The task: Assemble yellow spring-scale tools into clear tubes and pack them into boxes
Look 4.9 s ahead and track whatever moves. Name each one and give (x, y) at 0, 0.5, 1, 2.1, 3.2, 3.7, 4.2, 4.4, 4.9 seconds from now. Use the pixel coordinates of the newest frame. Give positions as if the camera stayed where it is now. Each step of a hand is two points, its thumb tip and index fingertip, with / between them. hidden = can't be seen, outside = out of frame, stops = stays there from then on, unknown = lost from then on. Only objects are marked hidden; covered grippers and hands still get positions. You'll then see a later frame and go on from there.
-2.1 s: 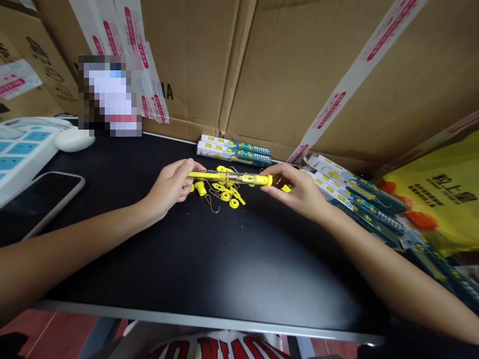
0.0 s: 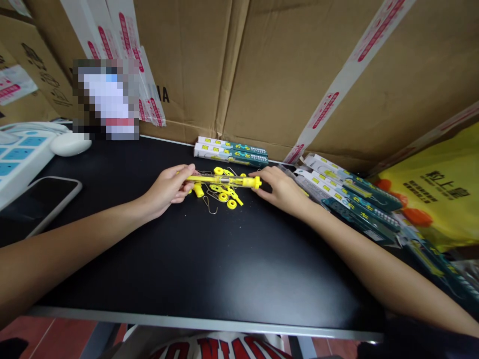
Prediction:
right hand: (254, 189)/(249, 179) (255, 181)/(257, 179) (259, 181)/(265, 175) (257, 179)/(261, 175) (256, 179)/(260, 182) (259, 176)/(260, 183) (261, 172)/(260, 191) (257, 180)/(261, 182) (260, 173)/(260, 195)

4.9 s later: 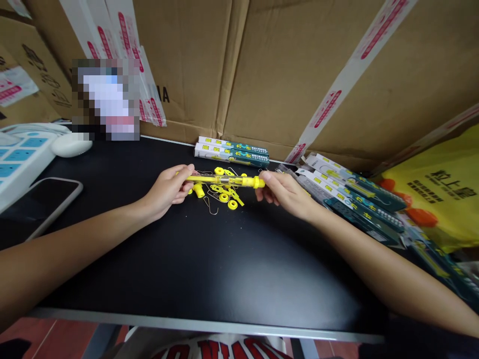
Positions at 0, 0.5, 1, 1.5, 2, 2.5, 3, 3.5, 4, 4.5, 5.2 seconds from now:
yellow spring scale in clear tube: (221, 181) (220, 179) (221, 180) (220, 181) (220, 181) (220, 180) (220, 181) (220, 180) (221, 180) (227, 172) (226, 175)
left hand: (195, 166)/(197, 177) (194, 166)/(196, 176) (194, 165)/(197, 176) (195, 165)/(198, 177) (195, 165)/(197, 177) (194, 165)/(197, 176) (196, 166)/(198, 177) (195, 166)/(197, 177) (196, 165)/(198, 176) (207, 177)/(204, 172) (204, 170)/(199, 182)
right hand: (261, 172)/(261, 195) (259, 177)/(261, 188) (258, 180)/(261, 183) (260, 175)/(261, 199) (258, 179)/(260, 192) (258, 181)/(261, 183) (261, 173)/(260, 197) (258, 178)/(260, 189) (252, 190)/(255, 179) (262, 180)/(266, 167) (260, 184)/(264, 172)

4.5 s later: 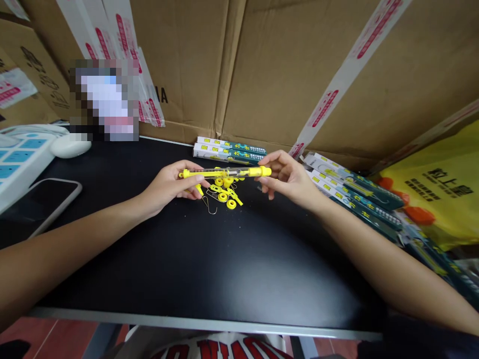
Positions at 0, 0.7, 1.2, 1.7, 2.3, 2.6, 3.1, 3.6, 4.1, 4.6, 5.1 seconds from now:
yellow spring scale in clear tube: (225, 173) (224, 175) (225, 174) (224, 174) (224, 177) (232, 171) (242, 170) stops
left hand: (206, 177)/(203, 173) (203, 171)/(197, 182) (202, 174)/(200, 171) (203, 175)/(199, 171) (206, 181)/(199, 176) (205, 178)/(203, 169) (205, 184)/(210, 170) (206, 186)/(210, 169) (206, 185)/(208, 170) (204, 178)/(198, 175) (204, 177)/(197, 178)
right hand: (260, 180)/(264, 167) (258, 184)/(262, 172) (257, 187)/(263, 173) (257, 185)/(261, 174) (254, 187)/(255, 177) (261, 178)/(262, 168) (269, 172)/(269, 162) stops

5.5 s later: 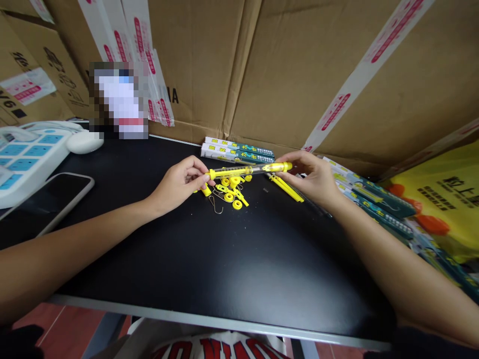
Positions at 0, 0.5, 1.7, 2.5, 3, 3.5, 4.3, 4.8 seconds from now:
yellow spring scale in clear tube: (249, 171) (248, 170) (246, 173) (246, 174) (248, 175) (249, 178) (250, 183) (252, 185)
left hand: (211, 177)/(204, 177) (209, 176)/(206, 169) (208, 173)/(201, 173) (205, 169)/(207, 167) (209, 184)/(213, 170) (210, 181)/(215, 171) (215, 195)/(227, 173) (222, 201)/(230, 187)
right hand: (276, 174)/(276, 164) (275, 174)/(277, 163) (279, 158)/(279, 182) (271, 170)/(274, 178) (274, 167)/(280, 177) (276, 166)/(280, 178) (278, 163)/(279, 175) (276, 161)/(280, 175)

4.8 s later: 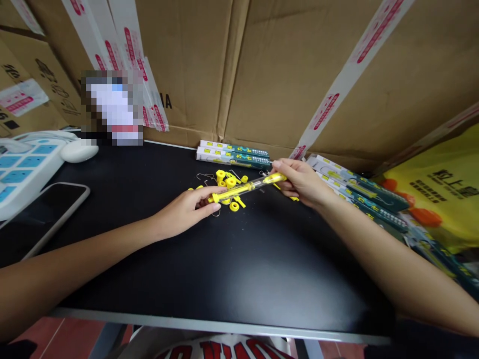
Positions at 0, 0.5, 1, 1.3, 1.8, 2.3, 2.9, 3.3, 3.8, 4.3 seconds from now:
yellow spring scale in clear tube: (248, 187) (239, 179) stops
left hand: (219, 205)/(226, 190) (213, 188)/(209, 195) (208, 186)/(208, 185) stops
right hand: (270, 163)/(275, 176) (272, 167)/(276, 168) (273, 172)/(274, 167) (273, 173)/(275, 168) (270, 177)/(275, 170) (271, 176)/(277, 170) (269, 179)/(275, 171) (269, 180)/(276, 171) (268, 181)/(274, 171) (269, 177)/(275, 170)

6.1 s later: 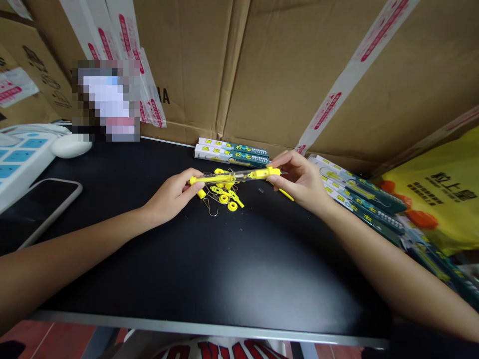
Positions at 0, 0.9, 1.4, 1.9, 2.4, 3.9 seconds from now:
left hand: (204, 183)/(204, 182) (204, 184)/(204, 181) (206, 183)/(209, 182) (208, 184)/(208, 181) (206, 183)/(206, 180) (189, 165)/(185, 170)

